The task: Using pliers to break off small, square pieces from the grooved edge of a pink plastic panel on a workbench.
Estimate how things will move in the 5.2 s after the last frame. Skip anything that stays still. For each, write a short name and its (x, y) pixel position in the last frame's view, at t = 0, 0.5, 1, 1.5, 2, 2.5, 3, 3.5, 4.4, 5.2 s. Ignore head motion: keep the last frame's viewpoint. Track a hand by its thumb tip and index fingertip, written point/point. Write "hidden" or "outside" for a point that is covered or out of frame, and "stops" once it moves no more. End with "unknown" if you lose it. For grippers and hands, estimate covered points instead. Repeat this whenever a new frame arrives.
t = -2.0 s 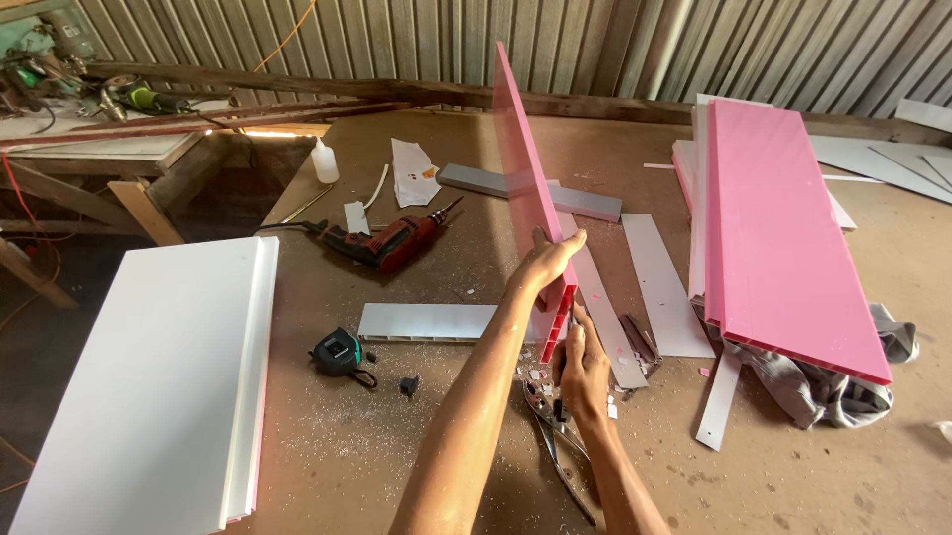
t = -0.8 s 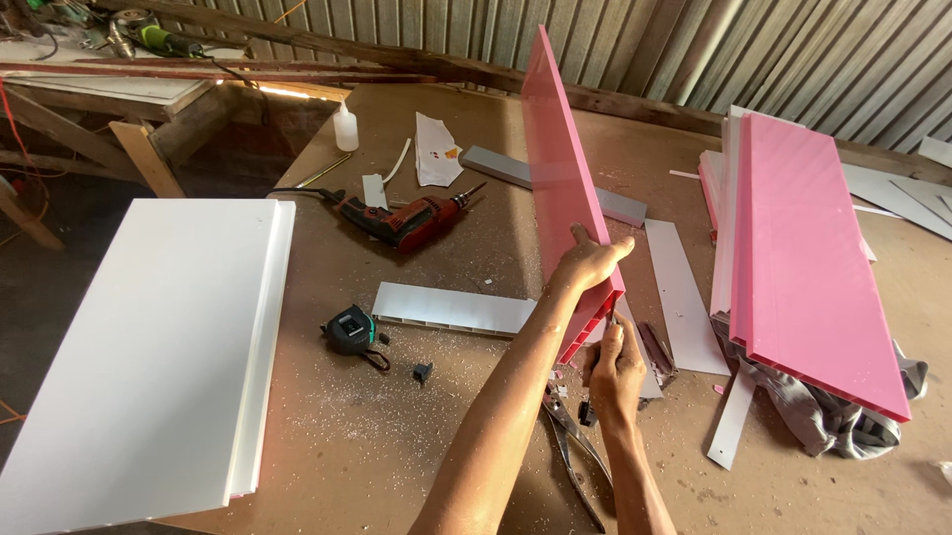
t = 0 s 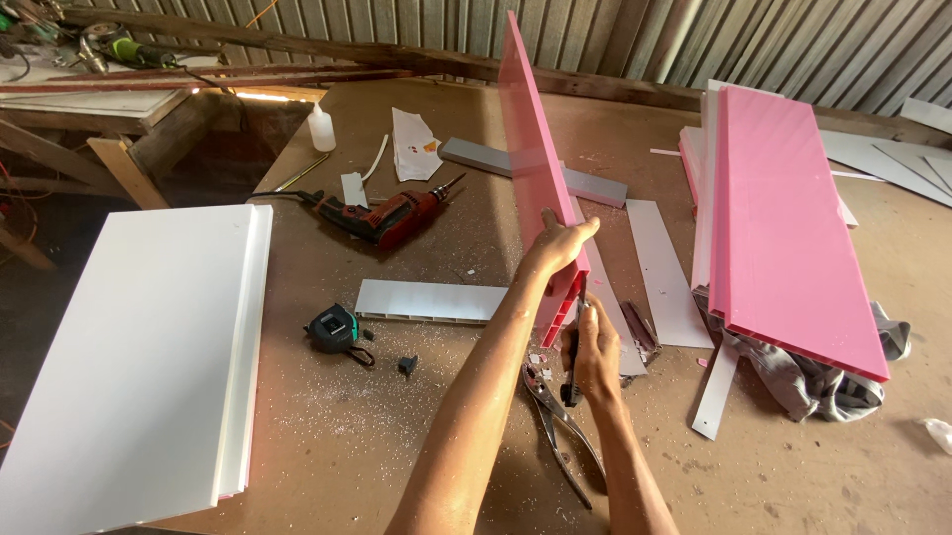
silver utility knife: (574, 354) (587, 343) (666, 416) (693, 443) (667, 432) stops
small dark metal tool: (640, 328) (640, 328) (640, 328) (640, 328) (642, 311) (657, 312) (674, 312) (575, 311) stops
left hand: (600, 219)/(543, 215) (602, 219)/(543, 214) (583, 238)/(567, 237) (587, 243)/(563, 230) (593, 258)/(556, 229) (583, 255)/(551, 226) (595, 255)/(559, 226) (582, 251)/(547, 223) (578, 246)/(547, 220) (576, 244)/(547, 222)
right hand: (592, 309)/(575, 291) (577, 309)/(572, 286) (629, 392)/(636, 372) (628, 401)/(634, 379) (622, 334)/(651, 312) (650, 334)/(651, 330) (657, 325)/(649, 324) (566, 326)/(572, 306) (562, 312)/(562, 311) (564, 306)/(567, 310)

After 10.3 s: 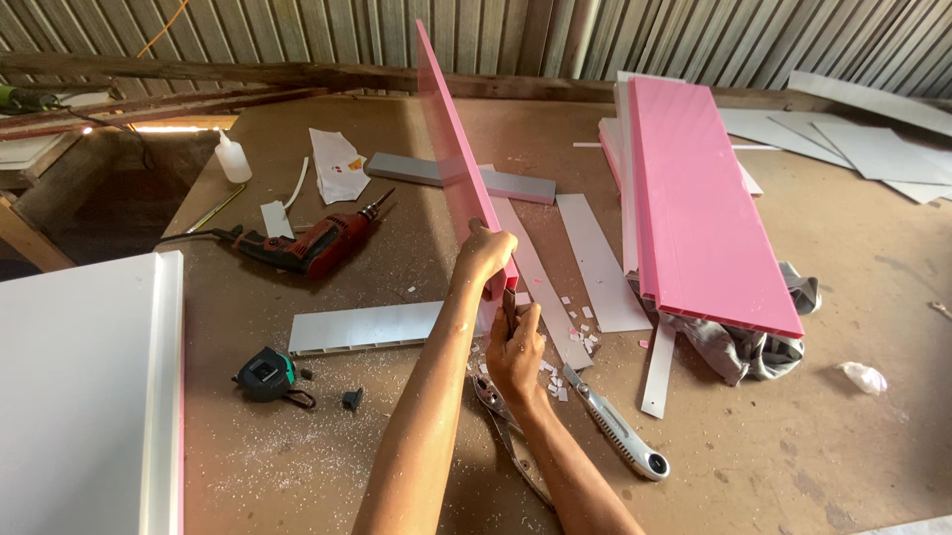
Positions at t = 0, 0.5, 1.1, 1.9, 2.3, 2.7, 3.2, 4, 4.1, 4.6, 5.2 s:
small dark metal tool: (509, 311) (537, 320) (518, 311) (522, 303) (529, 305) (553, 318) (535, 305) (534, 303) (535, 302) (545, 302) (539, 310)
right hand: (505, 310)/(507, 314) (521, 322)/(527, 327) (514, 300)/(510, 311) (517, 293)/(513, 307) (521, 298)/(520, 309) (547, 318)/(541, 316) (524, 298)/(526, 306) (526, 287)/(522, 297) (528, 285)/(524, 297) (537, 288)/(531, 296) (530, 295)/(525, 301)

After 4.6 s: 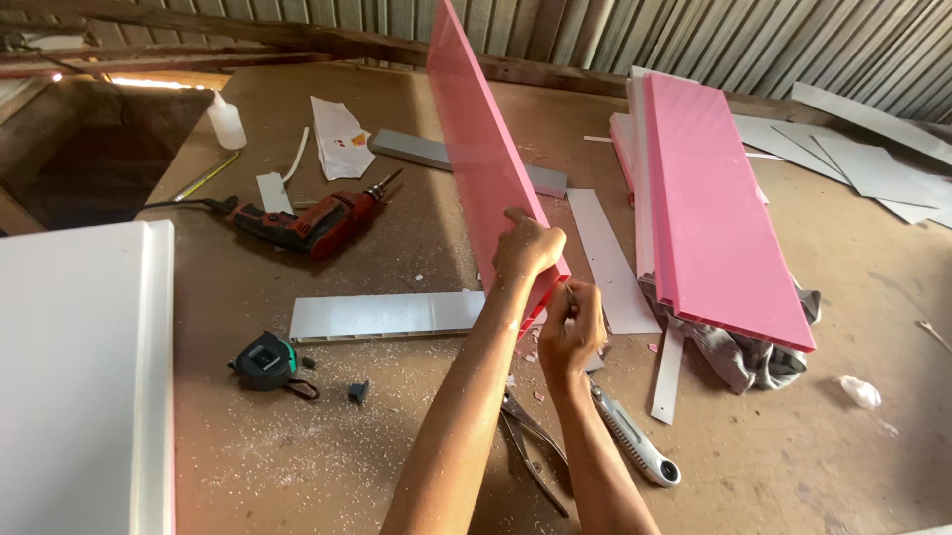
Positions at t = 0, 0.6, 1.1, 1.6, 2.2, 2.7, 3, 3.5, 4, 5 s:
pink plastic panel: (489, 160) (489, 155) (486, 161) (487, 159) (488, 157) (487, 161) (491, 169) (494, 168) (529, 177) (503, 167)
small dark metal tool: (571, 303) (562, 311) (561, 320) (553, 310) (555, 308) (564, 311) (589, 322) (525, 359) (499, 350) (520, 346)
left hand: (548, 238)/(505, 215) (548, 236)/(507, 214) (548, 238)/(505, 214) (547, 238)/(504, 213) (547, 237)/(504, 213) (545, 241)/(502, 217) (542, 244)/(498, 219) (546, 243)/(498, 229) (552, 267)/(524, 201) (541, 303)/(501, 272)
right hand: (564, 289)/(556, 296) (554, 295)/(548, 301) (555, 296)/(550, 298) (556, 296)/(546, 298) (554, 298)/(544, 307) (559, 295)/(551, 306) (568, 312)/(568, 322) (512, 378)/(515, 365) (498, 367)/(499, 360) (515, 354)/(510, 338)

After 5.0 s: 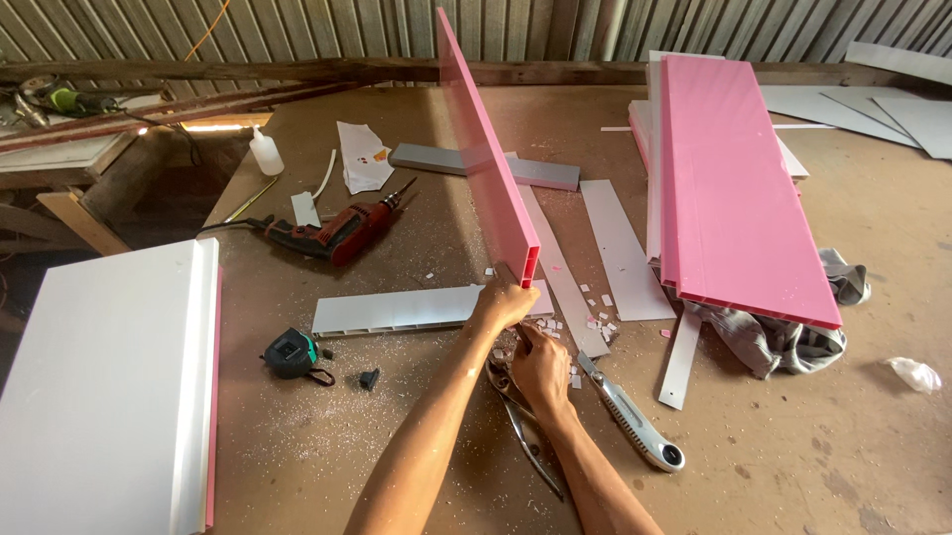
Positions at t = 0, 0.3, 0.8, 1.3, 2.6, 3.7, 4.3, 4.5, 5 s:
pink plastic panel: (492, 166) (488, 166) (489, 170) (489, 171) (484, 177) (485, 168) (484, 171) (472, 199) (457, 297)
small dark metal tool: (524, 337) (522, 333) (523, 338) (522, 335) (521, 336) (538, 333) (627, 348) (622, 352) (640, 380)
left hand: (536, 293)/(502, 267) (535, 296)/(502, 271) (536, 295)/(506, 278) (534, 294)/(510, 282) (533, 293)/(505, 277) (534, 290)/(505, 270) (528, 252)/(503, 229) (500, 294)/(480, 257) (440, 416)/(430, 405)
right hand: (519, 346)/(514, 331) (522, 342)/(517, 330) (522, 340)/(516, 332) (524, 339)/(516, 329) (529, 342)/(522, 334) (544, 343)/(538, 333) (631, 363)/(649, 353) (602, 350)/(623, 334) (512, 334)/(492, 341)

